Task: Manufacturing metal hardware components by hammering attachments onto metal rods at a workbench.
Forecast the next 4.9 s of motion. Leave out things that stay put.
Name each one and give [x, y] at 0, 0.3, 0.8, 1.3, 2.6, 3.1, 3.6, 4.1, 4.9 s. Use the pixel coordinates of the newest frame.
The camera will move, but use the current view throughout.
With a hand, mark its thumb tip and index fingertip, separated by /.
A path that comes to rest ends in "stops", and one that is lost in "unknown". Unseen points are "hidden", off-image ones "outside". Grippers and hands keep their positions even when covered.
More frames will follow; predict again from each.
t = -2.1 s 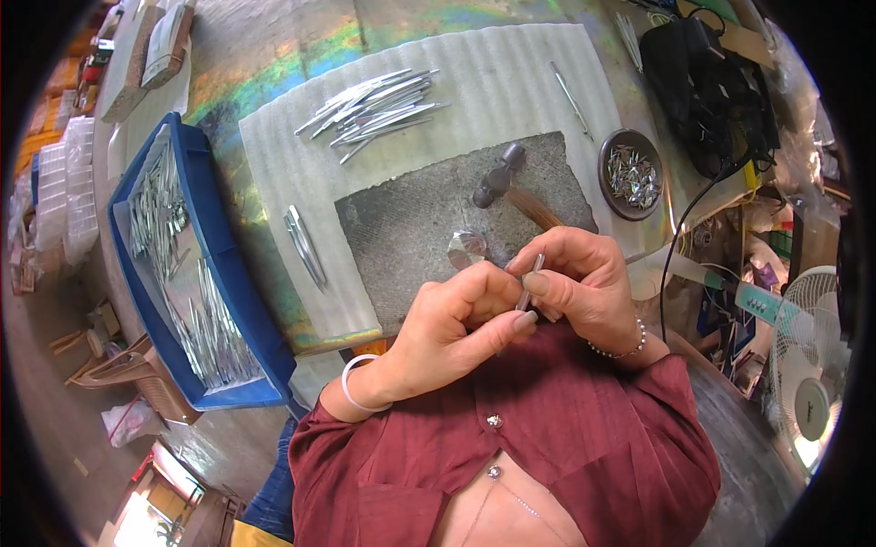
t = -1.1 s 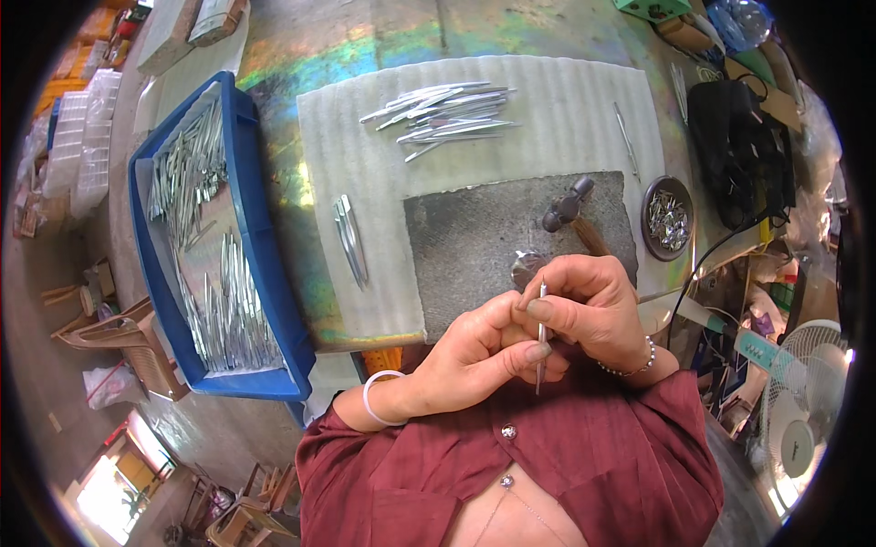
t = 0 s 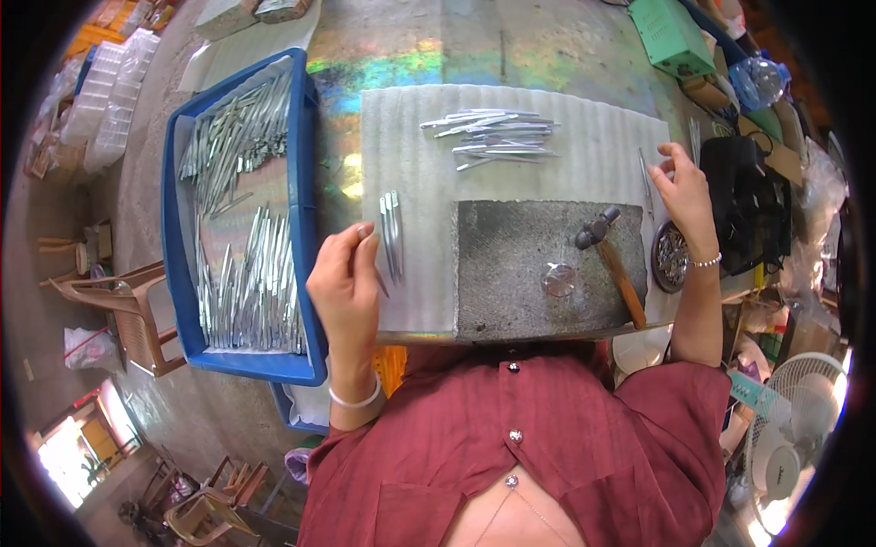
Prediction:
ball-peen hammer with wooden handle: [613, 264] [613, 264] [613, 256] [618, 258] [700, 254] [707, 262] [708, 263] [676, 275] [647, 288]
silver metal rod: [378, 273] [384, 241] hidden hidden [379, 239] stops
silver metal rod: hidden hidden hidden [438, 115] [490, 286] [468, 289] [477, 297] [538, 517] [480, 402]
left hand: [368, 238]/[366, 231] [385, 212]/[372, 199] [435, 149]/[436, 128] [404, 145]/[396, 145] [513, 283]/[520, 272] [503, 292]/[504, 279] [517, 302]/[517, 290] [648, 465]/[647, 443] outside/[567, 527]
right hand: [656, 167]/[661, 150] [649, 167]/[654, 151] [619, 276]/[624, 242] [621, 286]/[628, 254] [685, 243]/[683, 249] [698, 249]/[698, 248] [691, 257]/[693, 258] [654, 284]/[653, 280] [620, 308]/[627, 294]

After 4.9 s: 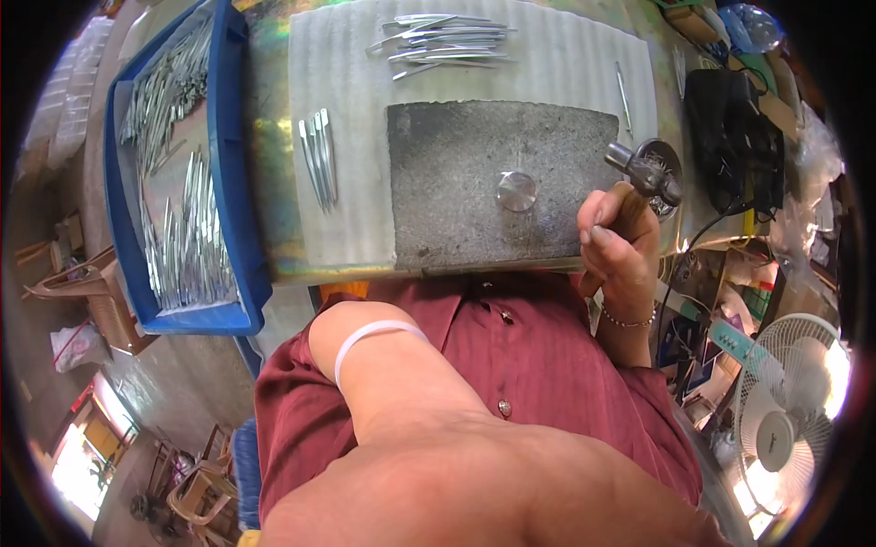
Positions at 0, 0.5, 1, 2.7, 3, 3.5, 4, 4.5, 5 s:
ball-peen hammer with wooden handle: [631, 205] [627, 206] [577, 217] [540, 191] [568, 187] [589, 190] [589, 195] [635, 207] [575, 259]
silver metal rod: [353, 343] [359, 289] [429, 191] [412, 187] [440, 178] [456, 186] [459, 188] [528, 234] [534, 229]
left hand: outside/[522, 530] [421, 278]/[491, 249] [447, 212]/[453, 181] [435, 200]/[450, 198] [488, 201]/[497, 195] [493, 196]/[505, 190] [500, 194]/[504, 192] [505, 217]/[528, 199] [516, 239]/[527, 219]
right hand: [598, 231]/[606, 215] [574, 244]/[586, 224] [531, 249]/[524, 230] [531, 220]/[540, 171] [548, 205]/[556, 163] [571, 211]/[568, 171] [563, 219]/[563, 188] [600, 240]/[591, 181] [562, 265]/[562, 239]

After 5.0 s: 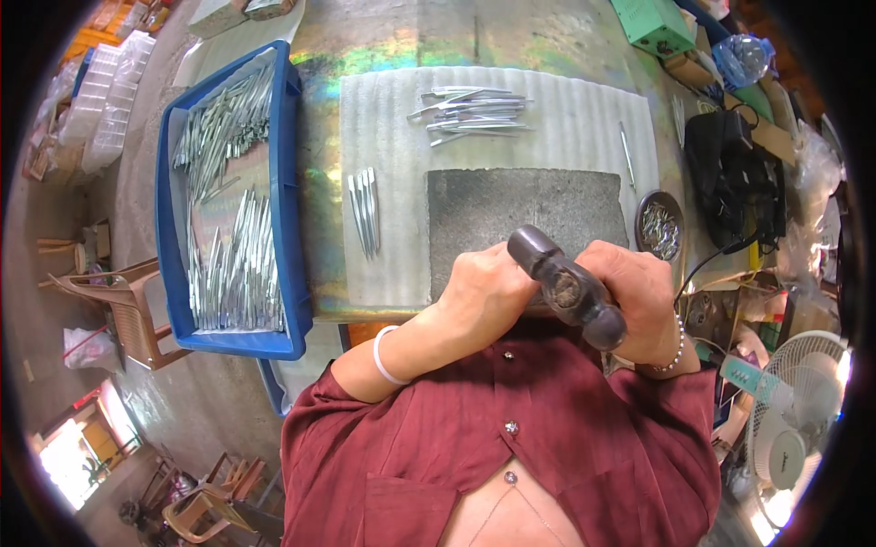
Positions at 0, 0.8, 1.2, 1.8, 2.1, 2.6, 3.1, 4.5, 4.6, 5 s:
ball-peen hammer with wooden handle: [572, 294] [650, 316] [722, 387] [642, 314] [593, 228] stops
silver metal rod: [546, 276] [555, 269] [555, 272] [548, 264] [461, 211] [465, 211] [451, 207] [455, 240] [457, 250] [470, 250]
silver metal rod with fitted tip: [628, 156] [628, 156] [628, 156] [628, 156] [628, 156] [628, 156] [628, 156] [628, 156] [628, 156] [642, 132]
left hand: [532, 286]/[541, 268] [536, 264]/[540, 256] [534, 267]/[540, 260] [530, 251]/[533, 247] [476, 216]/[504, 228] [505, 235]/[504, 206] [485, 222]/[487, 199] [462, 244]/[470, 211] [460, 250]/[472, 222] [478, 262]/[485, 230]
right hand: [566, 302]/[564, 280] [640, 347]/[657, 293] [629, 342]/[633, 292] [644, 333]/[655, 283] [607, 257]/[609, 219] unknown

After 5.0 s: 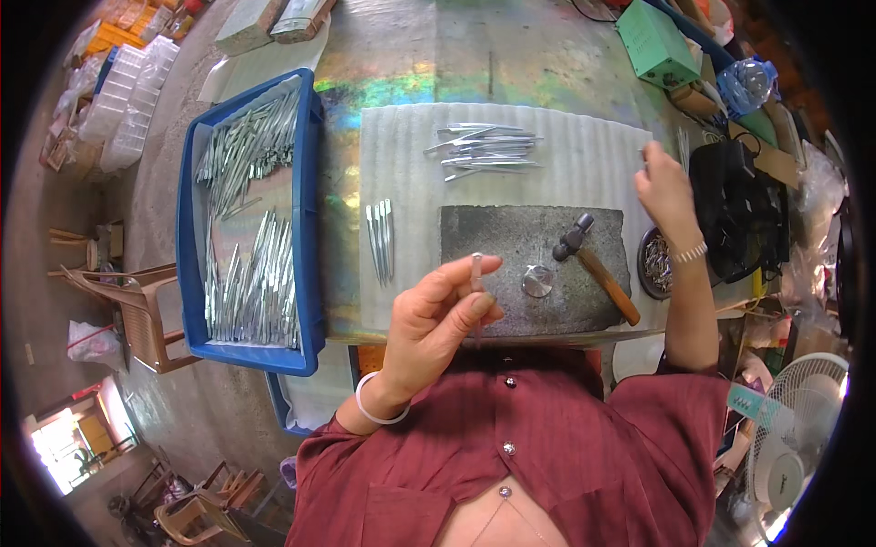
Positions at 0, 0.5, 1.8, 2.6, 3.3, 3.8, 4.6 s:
silver metal rod: [476, 282] [529, 308] [543, 339] [546, 356] [475, 277] [526, 348] [479, 342]
silver metal rod with fitted tip: [646, 167] [546, 319] [549, 338] [555, 352] [640, 163] [637, 180] [637, 180]
left hand: [483, 294]/[491, 264] [524, 319]/[527, 303] [565, 315]/[549, 320] [573, 336]/[553, 337] [452, 264]/[454, 253] [519, 351]/[515, 347] [480, 353]/[479, 346]
right hand: [646, 168]/[649, 158] [554, 305]/[557, 294] [564, 271]/[573, 291] [581, 293]/[582, 312] [632, 154]/[635, 140] [540, 327]/[534, 318] [475, 319]/[478, 316]

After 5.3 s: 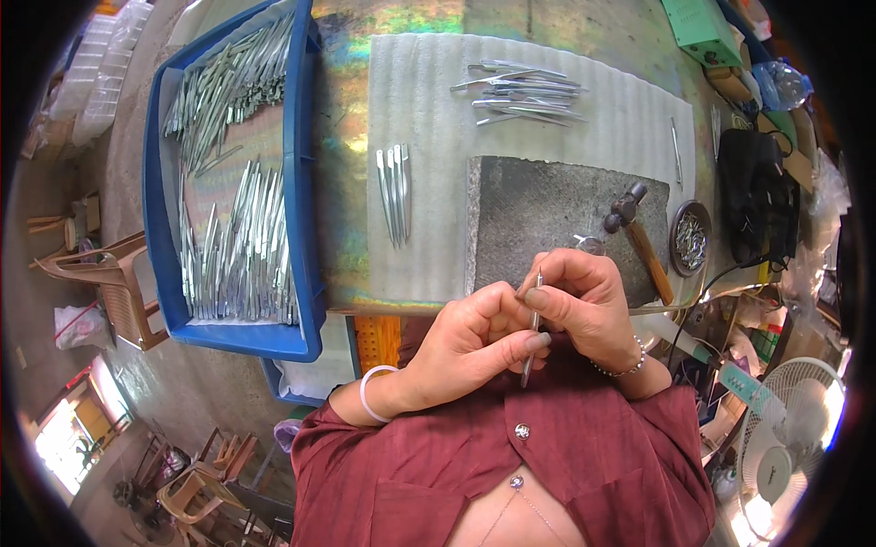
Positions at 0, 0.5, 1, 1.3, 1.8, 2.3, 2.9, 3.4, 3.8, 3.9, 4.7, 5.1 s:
ball-peen hammer with wooden handle: [639, 239] [639, 239] [639, 239] [639, 239] [639, 239] [639, 239] [637, 234] [631, 227] [691, 257] [701, 250] [698, 229] [697, 226]
silver metal rod: [532, 330] [542, 328] [546, 316] [546, 320] [537, 329] [530, 283] [382, 191] hidden hidden hidden hidden hidden
silver metal rod: hidden hidden hidden hidden hidden hidden hidden hidden [476, 79] [479, 78] [490, 73] [523, 289]
left hand: [535, 337]/[529, 330] [547, 332]/[538, 326] [553, 326]/[539, 319] [552, 333]/[538, 325] [542, 340]/[534, 328] [488, 312]/[491, 290] [399, 186]/[387, 167] [449, 107]/[439, 86] [442, 88]/[430, 86] [445, 83]/[434, 83] [459, 103]/[446, 99] [528, 271]/[546, 266]
right hand: [532, 296]/[531, 293] [548, 305]/[542, 276] outside [576, 279]/[576, 259] [541, 299]/[537, 292] [546, 278]/[539, 266] [633, 256]/[642, 227] [639, 260]/[643, 216] [681, 264]/[683, 249] [692, 255]/[693, 240] [695, 233]/[697, 235] [694, 232]/[698, 233]

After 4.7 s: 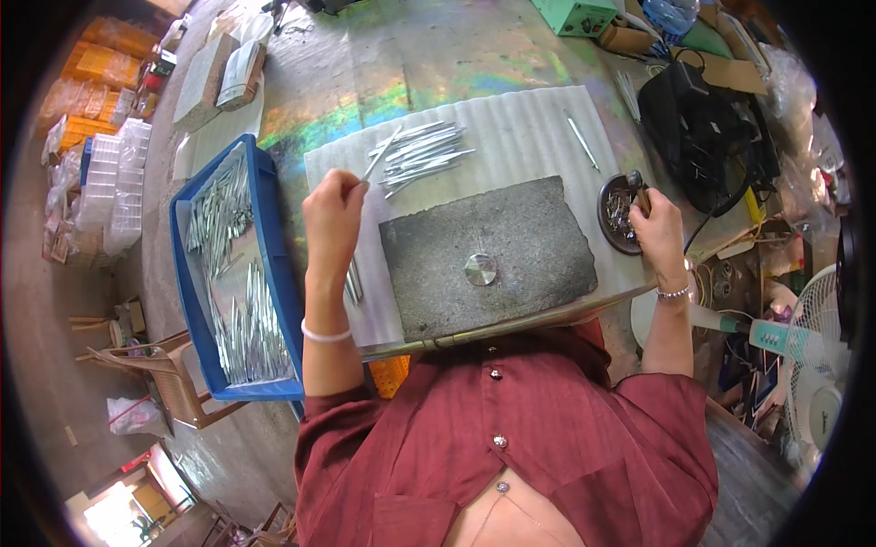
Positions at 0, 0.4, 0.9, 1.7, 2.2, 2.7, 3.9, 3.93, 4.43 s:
ball-peen hammer with wooden handle: [642, 200] [641, 197] [650, 201] [603, 233] [502, 278] [501, 279] [562, 258] stops
silver metal rod: [381, 155] [381, 307] [417, 308] [401, 295] [414, 284] [421, 287] [442, 274] stops
left hand: [365, 187]/[357, 187] [389, 294]/[387, 287] [434, 302]/[437, 291] [438, 303]/[440, 297] [418, 286]/[438, 285] [426, 284]/[444, 287] [475, 276]/[475, 276] stops
right hand: [637, 205]/[644, 206] [637, 205]/[645, 204] [639, 206]/[643, 205] [578, 246]/[582, 251] [468, 304]/[471, 301] [462, 301]/[474, 288] [537, 277]/[537, 257] stops

